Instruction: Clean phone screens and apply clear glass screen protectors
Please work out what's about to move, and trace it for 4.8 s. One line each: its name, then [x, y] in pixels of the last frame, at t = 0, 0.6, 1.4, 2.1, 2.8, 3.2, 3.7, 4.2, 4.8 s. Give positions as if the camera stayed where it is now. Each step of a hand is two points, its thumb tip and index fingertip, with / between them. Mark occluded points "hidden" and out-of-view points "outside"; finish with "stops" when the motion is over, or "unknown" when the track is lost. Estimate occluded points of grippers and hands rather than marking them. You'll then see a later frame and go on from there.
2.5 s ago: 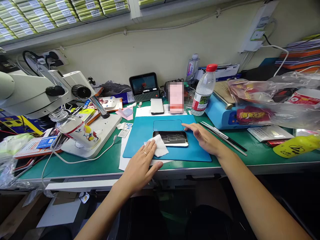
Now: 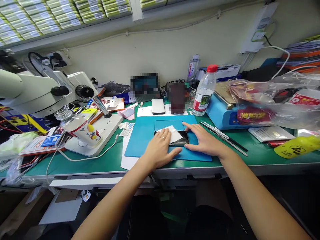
white cleaning wipe: [171, 135] [170, 142] [188, 137] [169, 135] [176, 143] [159, 141] [160, 136] [186, 134] [180, 140]
left hand: [182, 149]/[171, 131] [174, 158]/[171, 140] [198, 152]/[189, 135] [178, 147]/[170, 133] [186, 162]/[178, 142] [162, 153]/[159, 139] [165, 146]/[158, 133] [206, 146]/[188, 130] [197, 161]/[184, 141]

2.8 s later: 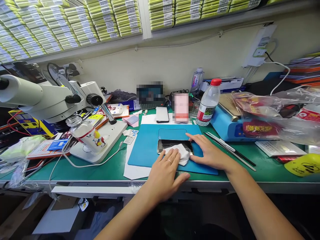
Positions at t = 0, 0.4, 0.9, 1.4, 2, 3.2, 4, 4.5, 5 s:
white cleaning wipe: [181, 154] [163, 151] [164, 145] [191, 144] [185, 151] [190, 145] [168, 153] [165, 144] [191, 147]
left hand: [191, 175]/[182, 153] [166, 163]/[163, 149] [169, 156]/[162, 142] [211, 159]/[192, 140] [203, 174]/[189, 152] [207, 155]/[190, 140] [170, 168]/[165, 151] [170, 154]/[163, 142] [208, 163]/[194, 144]
right hand: [189, 155]/[183, 134] [189, 155]/[183, 133] [188, 155]/[183, 134] [188, 154]/[184, 134] [189, 155]/[182, 134] [187, 154]/[183, 133] [187, 156]/[183, 134] [187, 155]/[182, 133] [189, 155]/[187, 128]

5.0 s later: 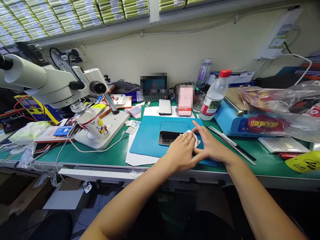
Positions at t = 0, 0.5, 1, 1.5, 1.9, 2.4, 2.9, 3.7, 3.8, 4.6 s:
white cleaning wipe: [193, 139] [173, 142] [163, 144] [192, 138] [195, 142] [165, 142] [181, 134] [166, 139] [167, 136] [189, 145]
left hand: [209, 154]/[196, 136] [176, 156]/[172, 140] [166, 157]/[163, 141] [202, 152]/[190, 136] [208, 161]/[197, 141] [168, 154]/[164, 140] [190, 145]/[179, 130] [167, 148]/[164, 135] [168, 146]/[165, 134] [195, 165]/[187, 142]
right hand: [190, 146]/[190, 120] [189, 147]/[187, 124] [190, 147]/[187, 125] [190, 146]/[187, 124] [190, 147]/[186, 125] [188, 149]/[185, 125] [188, 147]/[187, 123] [187, 148]/[186, 124] [187, 148]/[186, 124] [204, 135]/[189, 122]

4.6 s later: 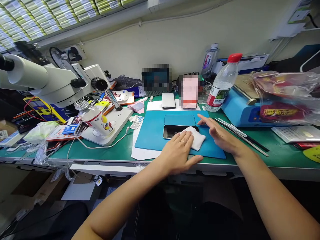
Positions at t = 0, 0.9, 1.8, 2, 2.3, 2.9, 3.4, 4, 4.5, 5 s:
white cleaning wipe: [195, 138] [176, 129] [171, 134] [172, 133] [189, 129] [186, 139] [157, 128] [160, 120] [150, 116] [150, 116]
left hand: [203, 158]/[193, 135] [182, 138]/[175, 125] [173, 145]/[170, 132] [171, 144]/[168, 131] [195, 139]/[187, 126] [188, 152]/[185, 138] [154, 126]/[155, 129] [159, 121]/[162, 122] [157, 119]/[160, 119] [169, 120]/[171, 113]
right hand: [212, 127]/[195, 114] [193, 140]/[192, 117] [193, 142]/[191, 117] [192, 143]/[191, 117] [204, 132]/[194, 114] [198, 133]/[192, 117] [197, 130]/[193, 117] [197, 120]/[196, 108] [195, 120]/[191, 108] [193, 122]/[189, 110]

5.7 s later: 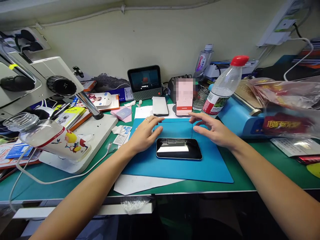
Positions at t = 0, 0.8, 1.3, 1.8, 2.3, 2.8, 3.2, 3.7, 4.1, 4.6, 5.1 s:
clear glass screen protector: [176, 129] [180, 141] [179, 142] [177, 144] [178, 145] stops
left hand: [162, 127]/[166, 120] [169, 145]/[170, 145] [170, 148]/[171, 148] [171, 158]/[173, 134] [162, 164]/[163, 136] [161, 159]/[162, 139] [162, 159]/[163, 139] [162, 159]/[163, 139] [163, 159]/[164, 139] [163, 159]/[165, 140] [158, 147]/[161, 135]
right hand: [193, 127]/[186, 113] [192, 148]/[183, 132] [192, 151]/[180, 129] [196, 154]/[188, 127] [194, 155]/[187, 131] [192, 158]/[187, 132] [193, 158]/[188, 132] [194, 159]/[188, 133] [194, 158]/[188, 133] [194, 157]/[188, 133] [196, 154]/[191, 131]

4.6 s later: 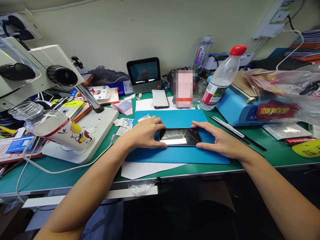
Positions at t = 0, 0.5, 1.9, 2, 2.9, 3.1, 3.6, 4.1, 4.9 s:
white cleaning wipe: [144, 119] [144, 119] [150, 128] [151, 128] [152, 127] [152, 127] [151, 127] [153, 126] [175, 130]
left hand: [167, 147]/[167, 130] [162, 136]/[163, 125] [148, 124]/[152, 125] [148, 124]/[152, 126] [151, 125]/[153, 126] [149, 124]/[153, 126] [150, 122]/[151, 123] [153, 125]/[152, 127] [179, 127]/[175, 128]
right hand: [195, 143]/[189, 122] [198, 140]/[192, 120] [158, 130]/[159, 137] [159, 130]/[159, 137] [186, 131]/[182, 135] [164, 132]/[161, 137] [206, 123]/[199, 126] [195, 114]/[189, 114] [200, 115]/[192, 115]

